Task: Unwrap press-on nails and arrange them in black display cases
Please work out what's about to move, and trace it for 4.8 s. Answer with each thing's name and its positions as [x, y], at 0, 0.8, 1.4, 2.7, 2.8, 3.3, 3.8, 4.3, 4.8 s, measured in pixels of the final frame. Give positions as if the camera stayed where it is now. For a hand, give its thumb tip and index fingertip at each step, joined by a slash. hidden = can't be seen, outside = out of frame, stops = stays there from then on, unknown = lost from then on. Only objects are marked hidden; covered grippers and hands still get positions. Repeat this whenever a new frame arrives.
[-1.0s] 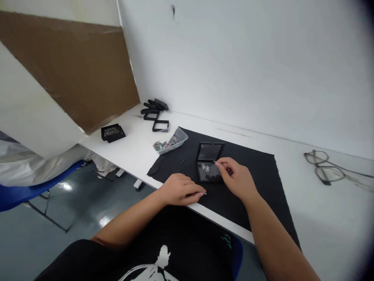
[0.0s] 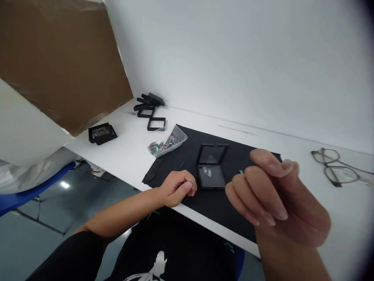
silver press-on nail: hidden hidden hidden [204, 144] [232, 153] [221, 171] stops
slim silver press-on nail: [207, 200] [207, 202] [209, 211] [208, 208] [207, 207] [208, 200] stops
left hand: [192, 185]/[192, 190] [204, 203]/[202, 203] [207, 213]/[204, 207] [205, 209]/[206, 205] [205, 208]/[206, 205] [206, 200]/[207, 200] stops
right hand: [283, 158]/[277, 181] [173, 133]/[171, 135] [163, 151]/[161, 149] [210, 145]/[211, 144] [239, 149]/[240, 154] [221, 171]/[221, 169] [219, 176]/[220, 173] [219, 174]/[217, 172] [217, 176]/[214, 171]

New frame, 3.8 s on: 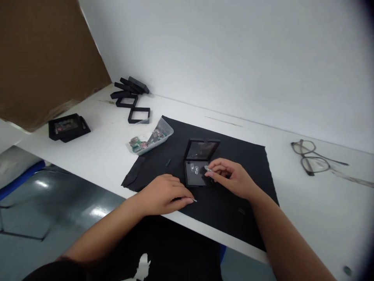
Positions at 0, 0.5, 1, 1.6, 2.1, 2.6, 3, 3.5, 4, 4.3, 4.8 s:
silver press-on nail: [207, 169] [205, 170] [206, 169] [206, 170] [206, 170] [205, 171] [201, 167] stops
slim silver press-on nail: [195, 201] [195, 200] [195, 200] [195, 199] [195, 199] [195, 199] [195, 198] [195, 197] [195, 198] [193, 195] [190, 194]
left hand: [192, 202]/[194, 201] [193, 202]/[194, 200] [193, 201]/[194, 199] [192, 201]/[191, 200] [193, 202]/[192, 200] [193, 202]/[192, 201] [193, 200]/[192, 199] [192, 200]/[192, 199] [193, 200]/[191, 199] [189, 198]/[187, 200] [184, 201]/[181, 203]
right hand: [206, 174]/[208, 170] [206, 172]/[205, 169] [205, 173]/[202, 167] [209, 172]/[206, 169] [206, 171]/[204, 167] [206, 175]/[204, 169] [201, 171]/[198, 164] [202, 172]/[199, 161] [200, 167]/[200, 162] [207, 168]/[205, 165] [189, 198]/[187, 195]

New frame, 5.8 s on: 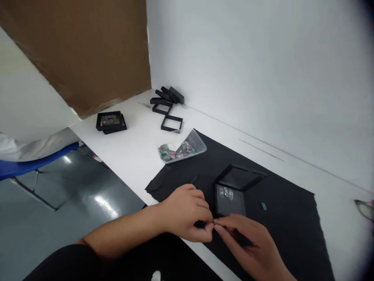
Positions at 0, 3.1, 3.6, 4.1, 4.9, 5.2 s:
slim silver press-on nail: [213, 223] [239, 204] [210, 129] hidden hidden hidden
silver press-on nail: hidden [191, 138] [201, 140] [212, 143] [238, 213] [252, 203]
left hand: [210, 222]/[208, 224] [196, 122]/[183, 139] [201, 127]/[190, 141] [211, 130]/[199, 147] [223, 186]/[223, 197] [214, 190]/[224, 200]
right hand: [219, 227]/[215, 226] [244, 206]/[242, 202] [212, 130]/[211, 130] [214, 149]/[214, 129] [244, 215]/[240, 204] [258, 208]/[251, 200]

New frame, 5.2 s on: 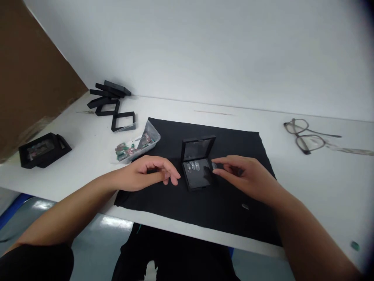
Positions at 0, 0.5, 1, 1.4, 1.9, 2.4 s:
clear plastic tub of nails: [136, 143] [136, 143] [136, 143] [136, 143] [136, 143] [146, 143]
silver press-on nail: [214, 165] [203, 166] stops
left hand: [169, 176]/[179, 181] [163, 177]/[179, 182] [153, 155]/[162, 155] [138, 143]/[140, 139] [137, 145]/[146, 137] [145, 151]/[151, 149]
right hand: [214, 170]/[210, 165] [205, 168]/[202, 162] [211, 166]/[209, 160] [206, 163]/[209, 160] [206, 167]/[209, 162] [207, 169]/[209, 162]

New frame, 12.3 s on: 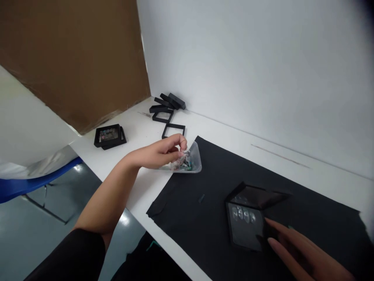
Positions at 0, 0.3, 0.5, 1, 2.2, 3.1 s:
wide silver press-on nail: [182, 153] [202, 170] [233, 169] outside outside [261, 219]
left hand: [185, 156]/[183, 152] [204, 179]/[187, 166] [246, 185]/[214, 168] outside outside/[267, 272] outside

